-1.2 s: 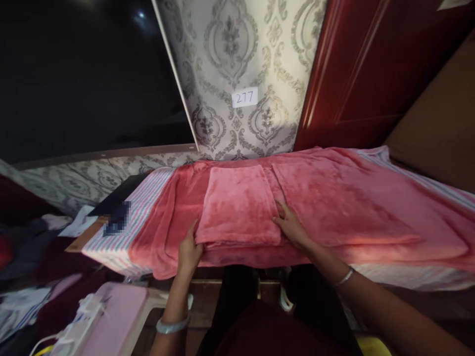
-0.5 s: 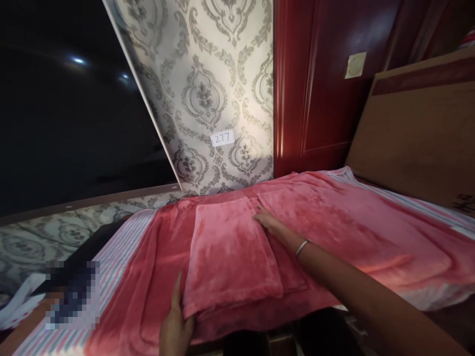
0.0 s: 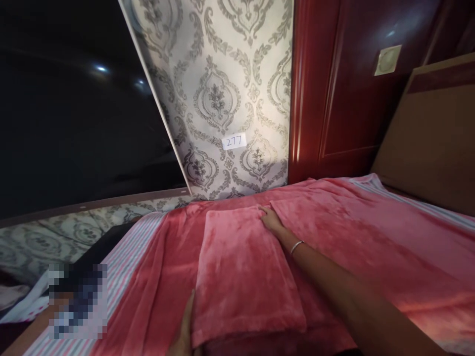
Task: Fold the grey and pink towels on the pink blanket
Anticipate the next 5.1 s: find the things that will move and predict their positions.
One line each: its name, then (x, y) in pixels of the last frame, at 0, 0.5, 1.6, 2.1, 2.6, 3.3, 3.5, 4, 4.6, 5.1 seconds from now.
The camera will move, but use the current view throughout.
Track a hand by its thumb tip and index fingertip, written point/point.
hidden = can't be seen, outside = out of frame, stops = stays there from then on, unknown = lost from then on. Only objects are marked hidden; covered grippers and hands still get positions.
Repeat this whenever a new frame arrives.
pink plush towel: (245, 265) (246, 267) (250, 256) (252, 260) (252, 264) stops
right hand: (260, 217)/(257, 207) (259, 217)/(257, 206) (260, 216)/(256, 202) (259, 217)/(256, 204) (246, 222)/(249, 208) (261, 225)/(261, 214) (280, 260)/(277, 235) (299, 284)/(283, 258) (273, 319)/(265, 279) (278, 331)/(264, 285)

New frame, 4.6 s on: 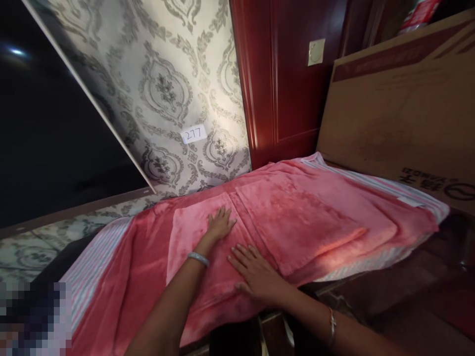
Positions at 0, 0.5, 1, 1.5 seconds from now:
left hand: (233, 218)/(229, 209) (231, 204)/(227, 195) (224, 201)/(222, 196) (194, 214)/(192, 210)
right hand: (232, 287)/(227, 257) (238, 296)/(226, 263) (239, 285)/(227, 262) (212, 209)/(214, 200)

